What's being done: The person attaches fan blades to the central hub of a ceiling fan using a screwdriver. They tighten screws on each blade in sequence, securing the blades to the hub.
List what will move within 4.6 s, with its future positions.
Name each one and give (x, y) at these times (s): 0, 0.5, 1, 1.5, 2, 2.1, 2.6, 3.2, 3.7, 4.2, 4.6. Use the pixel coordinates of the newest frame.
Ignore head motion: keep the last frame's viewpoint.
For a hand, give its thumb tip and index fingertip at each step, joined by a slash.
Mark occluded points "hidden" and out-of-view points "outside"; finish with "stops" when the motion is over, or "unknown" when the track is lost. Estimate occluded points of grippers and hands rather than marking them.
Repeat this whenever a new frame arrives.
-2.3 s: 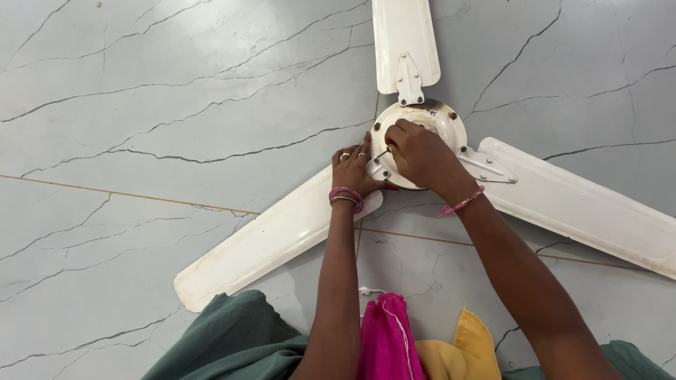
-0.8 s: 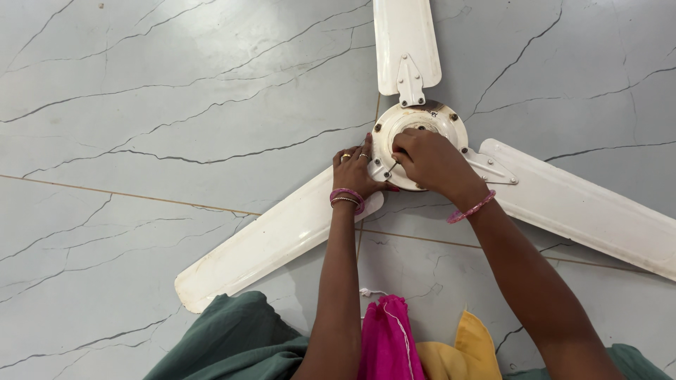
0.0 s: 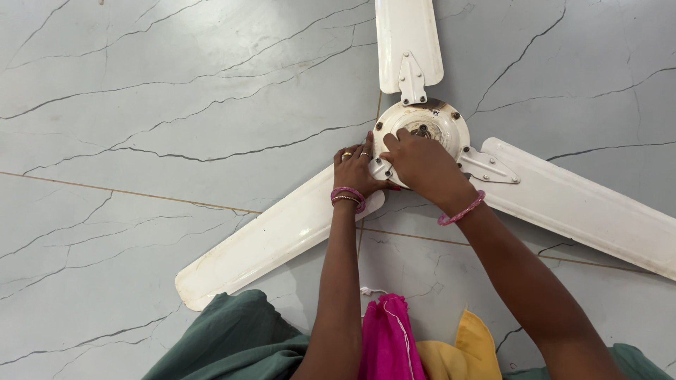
green-handled screwdriver: (387, 160) (388, 164) hidden hidden hidden hidden (443, 171) stops
left hand: (399, 192)/(367, 133) (399, 192)/(366, 133) (398, 189)/(367, 131) (400, 189)/(367, 133) (399, 193)/(367, 132) (400, 195)/(368, 133) (438, 150)/(410, 110) (440, 147)/(417, 113) stops
right hand: (383, 157)/(396, 150) (390, 170)/(379, 157) (384, 181)/(370, 151) (385, 173)/(371, 149) (434, 168)/(431, 160) (445, 173)/(442, 164) (443, 177)/(438, 169) (445, 175)/(443, 169) stops

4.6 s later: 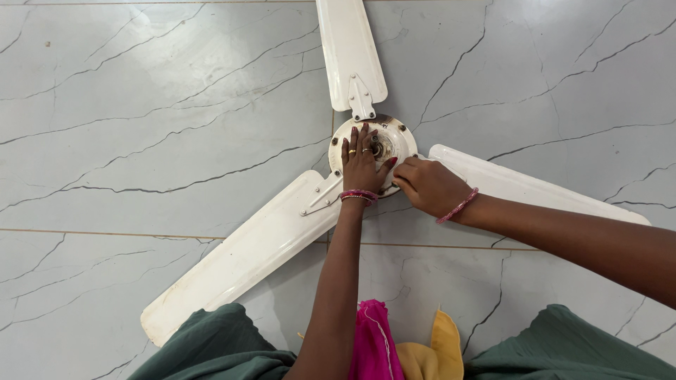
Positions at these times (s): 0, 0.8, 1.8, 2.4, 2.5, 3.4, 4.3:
green-handled screwdriver: (399, 179) (397, 180) (394, 179) hidden hidden (420, 163) (420, 163)
right hand: (396, 181)/(397, 179) (394, 180)/(398, 177) (398, 183)/(399, 177) (403, 184)/(386, 183) (410, 184)/(385, 186) (418, 160)/(424, 157) (418, 158)/(425, 158)

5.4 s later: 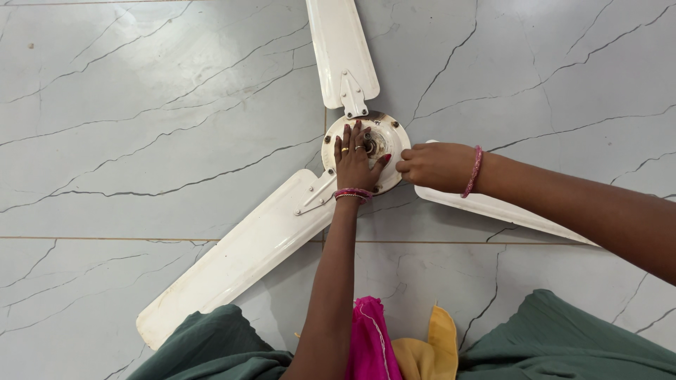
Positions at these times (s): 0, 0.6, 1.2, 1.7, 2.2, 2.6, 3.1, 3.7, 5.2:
green-handled screwdriver: hidden (430, 134) (431, 134) (428, 134) (427, 134) (420, 128) (419, 103) (414, 102) (405, 104)
right hand: (421, 172)/(421, 175) (431, 125)/(433, 129) (431, 124)/(434, 129) (426, 122)/(431, 129) (430, 136)/(423, 135) (420, 127)/(419, 124) (417, 94)/(422, 94) (410, 90)/(418, 94) (404, 100)/(405, 98)

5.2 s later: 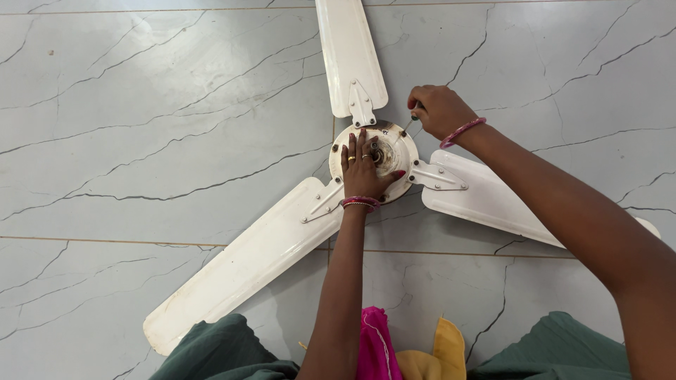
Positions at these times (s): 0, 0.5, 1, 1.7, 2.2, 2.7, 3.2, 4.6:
green-handled screwdriver: (415, 116) (406, 111) (404, 113) (407, 107) (398, 100) (391, 99) stops
right hand: (413, 111)/(415, 110) (404, 105)/(407, 90) (406, 104)/(410, 88) (412, 96)/(419, 84) (402, 89)/(407, 80) (394, 89)/(398, 80) (392, 89)/(396, 80) (381, 93)/(388, 74)

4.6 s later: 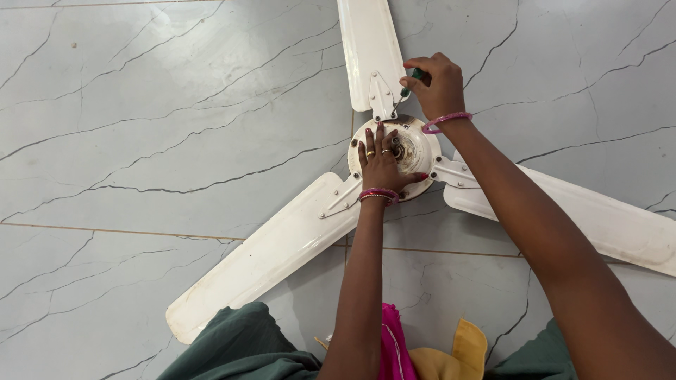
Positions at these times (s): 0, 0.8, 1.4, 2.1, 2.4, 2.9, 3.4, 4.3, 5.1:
green-handled screwdriver: (406, 92) (402, 92) (398, 93) (392, 93) (391, 94) (390, 93) (389, 95) (382, 101) (390, 99)
right hand: (400, 84)/(407, 64) (407, 82)/(400, 61) (399, 82)/(396, 68) (396, 81)/(396, 67) (397, 81)/(394, 67) (395, 81)/(391, 69) (394, 84)/(389, 72) (390, 93)/(384, 81) (390, 91)/(392, 81)

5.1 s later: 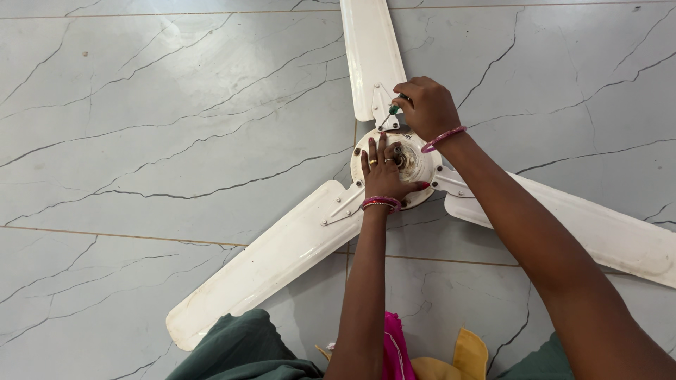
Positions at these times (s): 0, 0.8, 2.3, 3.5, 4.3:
green-handled screwdriver: (394, 109) (389, 109) (369, 165) (366, 166) (362, 169)
left hand: (429, 189)/(394, 147) (429, 189)/(394, 149) (374, 216)/(353, 160) stops
right hand: (394, 101)/(397, 92) (391, 101)/(388, 90) (367, 155)/(371, 138) (362, 158)/(367, 138) (356, 162)/(355, 146)

